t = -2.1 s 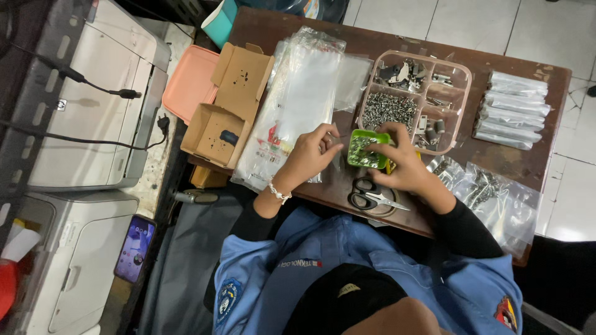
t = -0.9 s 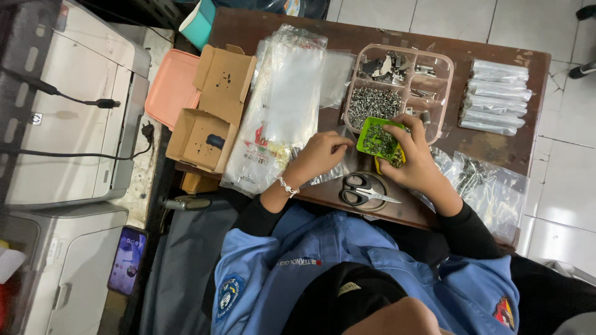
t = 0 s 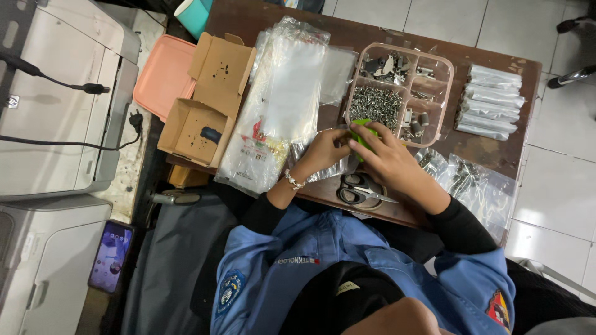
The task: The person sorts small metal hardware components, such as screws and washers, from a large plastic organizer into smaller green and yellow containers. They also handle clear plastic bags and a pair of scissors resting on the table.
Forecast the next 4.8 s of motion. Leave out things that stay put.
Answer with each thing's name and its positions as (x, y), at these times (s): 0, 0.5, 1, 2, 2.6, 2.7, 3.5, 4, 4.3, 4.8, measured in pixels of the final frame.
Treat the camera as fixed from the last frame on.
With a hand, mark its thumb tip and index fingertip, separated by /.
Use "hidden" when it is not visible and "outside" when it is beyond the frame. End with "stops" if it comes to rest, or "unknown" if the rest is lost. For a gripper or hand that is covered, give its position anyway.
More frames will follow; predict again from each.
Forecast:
small green container: (363, 136) (378, 126) (415, 96) (428, 90) (454, 109) stops
clear plastic bag: (324, 164) (334, 154) (354, 138) (356, 141) (404, 104) (411, 91) (430, 55) (433, 49) (419, 48) (426, 60)
left hand: (352, 147)/(353, 143) (365, 135)/(367, 126) (388, 108)/(384, 105) (372, 113)/(389, 96) (413, 99)/(424, 69) (415, 98)/(425, 61) (400, 103)/(413, 102) (402, 102)/(413, 98) (397, 108)/(400, 91) (398, 106)/(403, 92)
right hand: (366, 156)/(349, 142) (388, 140)/(373, 110) (412, 111)/(388, 84) (411, 106)/(422, 94) (380, 109)/(381, 113) (408, 101)/(395, 107) (433, 95)/(435, 102) (445, 88)/(436, 87) (422, 106)/(421, 96) (412, 106)/(412, 98)

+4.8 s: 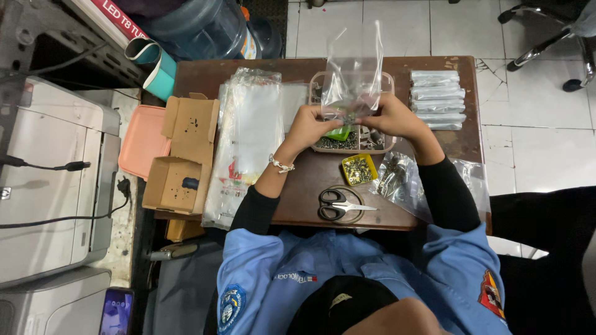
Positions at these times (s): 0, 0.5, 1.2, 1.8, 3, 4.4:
small green container: (337, 130) (337, 130) (337, 130) (337, 130) (332, 122) (312, 172)
small yellow container: (359, 169) (359, 169) (359, 169) (359, 169) (353, 170) (346, 170)
clear plastic bag: (352, 79) (377, 102) (419, 128) (452, 188) (436, 182) (436, 182)
left hand: (342, 122)/(344, 110) (348, 139)/(359, 138) (371, 140)/(381, 141) (434, 189)/(450, 172) (320, 142)/(321, 129) (295, 128)/(295, 109)
right hand: (352, 119)/(350, 113) (391, 59)/(390, 55) (457, 79)/(460, 94) (481, 183)/(485, 180) (367, 183)/(366, 173) (364, 184)/(361, 175)

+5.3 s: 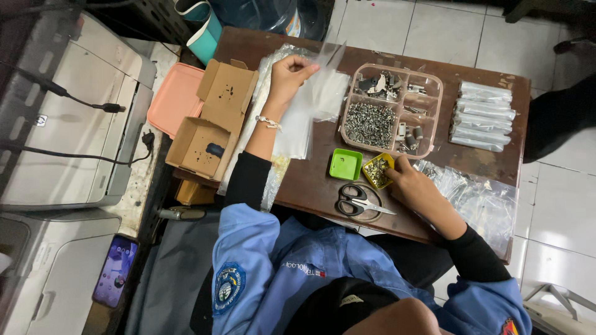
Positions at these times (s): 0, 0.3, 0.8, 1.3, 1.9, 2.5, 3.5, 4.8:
small yellow container: (379, 171) (380, 172) (383, 170) (383, 170) (383, 170) (383, 170) (383, 171) (361, 89)
clear plastic bag: (319, 74) (316, 50) (353, 108) (353, 110) (365, 119) (367, 123) (363, 131) (351, 124)
left hand: (318, 67)/(309, 68) (305, 49)/(297, 53) (370, 143)/(349, 136) (348, 121)/(348, 107) (350, 121)/(363, 115) (354, 124)/(367, 113) (349, 131)/(367, 118) (346, 110)/(353, 105)
right hand: (396, 186)/(389, 172) (397, 193)/(389, 175) (366, 114)/(366, 116) (365, 124)/(369, 114) (386, 116)/(382, 119) (389, 118)/(386, 121) (391, 171)/(407, 174) (370, 106)/(353, 78)

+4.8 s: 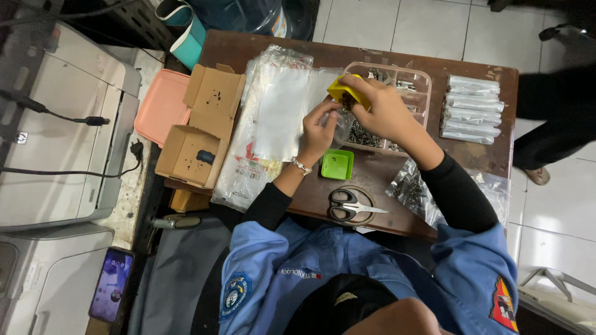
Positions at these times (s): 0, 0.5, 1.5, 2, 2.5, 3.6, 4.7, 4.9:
small yellow container: (348, 91) (339, 103) (378, 174) stops
clear plastic bag: (341, 126) (334, 132) (357, 109) (382, 97) (376, 89) (403, 81) (474, 197) (469, 195)
left hand: (335, 112)/(342, 106) (331, 113)/(335, 114) (338, 104)/(341, 98) (370, 147)/(366, 135) (363, 125)/(361, 122) (366, 124)/(360, 109) (427, 218)/(448, 198) (428, 225)/(447, 203)
right hand: (359, 107)/(340, 79) (347, 122)/(324, 101) (330, 148)/(342, 127) (380, 107)/(370, 105) (372, 122)/(373, 115) (467, 32)/(430, 46) (500, 211)/(506, 195) (504, 207)/(517, 191)

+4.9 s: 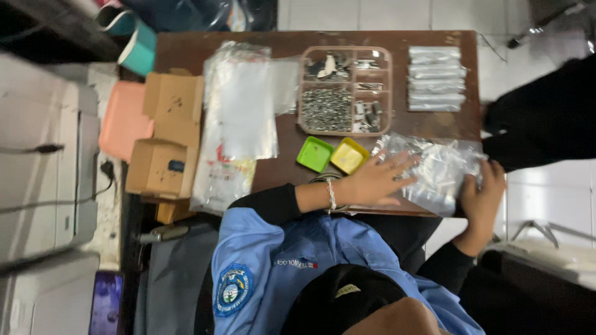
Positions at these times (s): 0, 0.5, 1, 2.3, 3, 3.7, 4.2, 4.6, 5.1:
small green container: (315, 154) (315, 154) (315, 154) (315, 154) (315, 154) (304, 155) (293, 150) stops
small yellow container: (349, 155) (349, 155) (349, 155) (349, 155) (345, 161) (333, 155) stops
clear plastic bag: (430, 170) (418, 171) stops
stack of clear plastic bags: (284, 84) (284, 84) (284, 84) (238, 85) (248, 130) (240, 114) stops
left hand: (399, 203)/(415, 179) (242, 153)/(253, 127) (262, 140)/(262, 125) (214, 105)/(229, 94) (247, 166)/(250, 154) (312, 169)/(309, 160) (295, 64)/(305, 62) (282, 77)/(291, 71) (307, 89)/(329, 84)
right hand: (469, 175)/(480, 158) (416, 162)/(419, 144) (377, 165)/(373, 147) (392, 170)/(389, 155) (357, 169)/(353, 158) (340, 170)/(339, 164) (325, 127)/(312, 118) (324, 113)/(316, 112) (319, 105)/(312, 100)

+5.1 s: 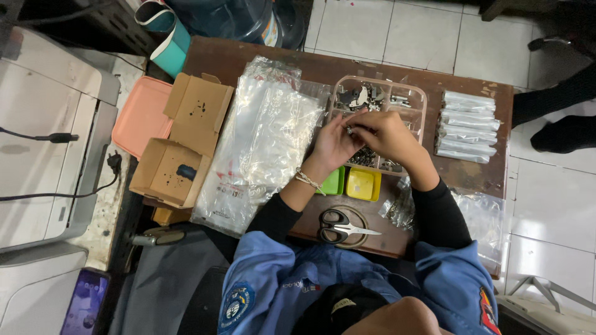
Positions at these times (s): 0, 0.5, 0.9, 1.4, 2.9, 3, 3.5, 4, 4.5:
handful of small screws: (350, 129) (353, 130) (351, 134) (351, 134) (341, 140) hidden hidden hidden (323, 146)
left hand: (340, 113)/(363, 110) (344, 115)/(360, 116) (346, 118)/(359, 118) (349, 127)/(365, 115) (334, 116)/(348, 124) (332, 119)/(336, 145) (345, 176)/(339, 183) (334, 128)/(358, 122) (308, 127)/(328, 110)
right hand: (355, 133)/(348, 127) (356, 128)/(350, 123) (362, 124)/(357, 119) (365, 119)/(358, 115) (379, 115)/(371, 110) (378, 116)/(371, 111) (374, 120)/(369, 116) (349, 149)/(340, 142) (375, 124)/(361, 120)

